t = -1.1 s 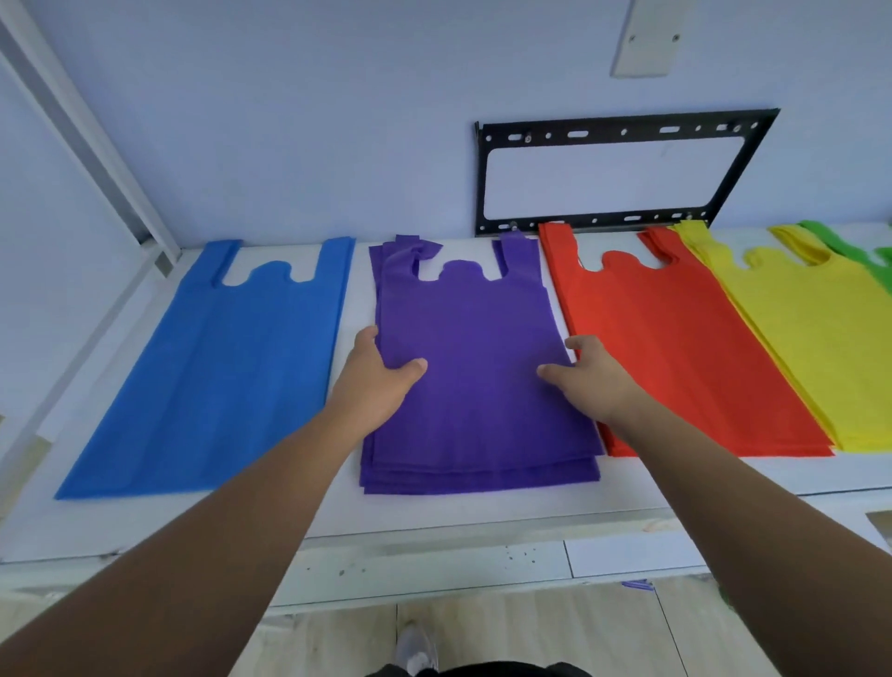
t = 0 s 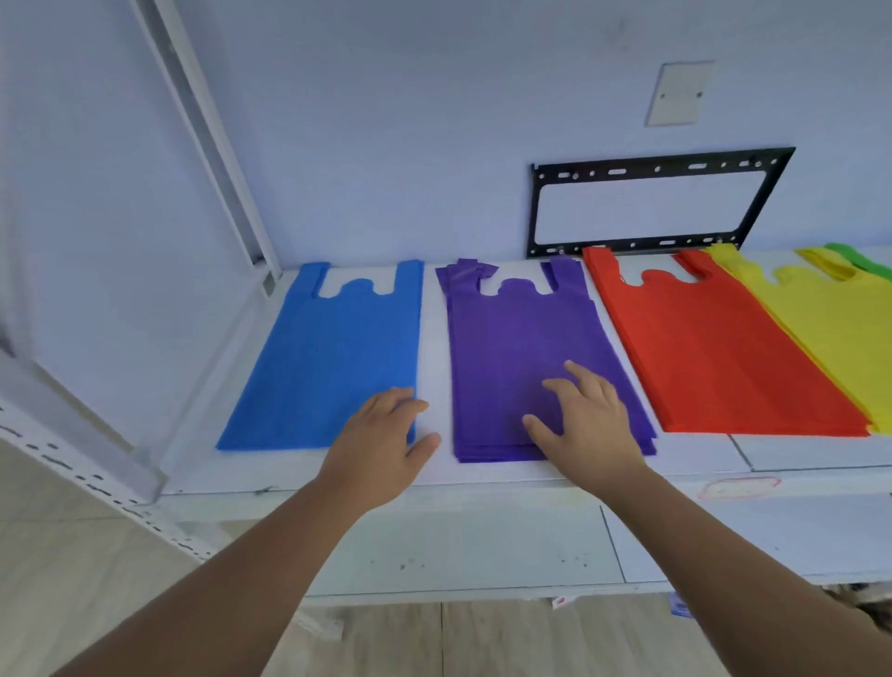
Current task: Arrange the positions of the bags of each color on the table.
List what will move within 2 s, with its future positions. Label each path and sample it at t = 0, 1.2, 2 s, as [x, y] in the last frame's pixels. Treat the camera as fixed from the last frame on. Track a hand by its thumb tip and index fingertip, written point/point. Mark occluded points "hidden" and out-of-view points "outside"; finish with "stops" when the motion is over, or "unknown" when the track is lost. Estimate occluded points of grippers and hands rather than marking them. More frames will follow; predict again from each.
left hand: [435, 432]/[424, 399] [501, 396]/[486, 346] [514, 410]/[510, 395]
right hand: [526, 419]/[544, 383] [470, 273]/[460, 271] [563, 386]/[557, 356]

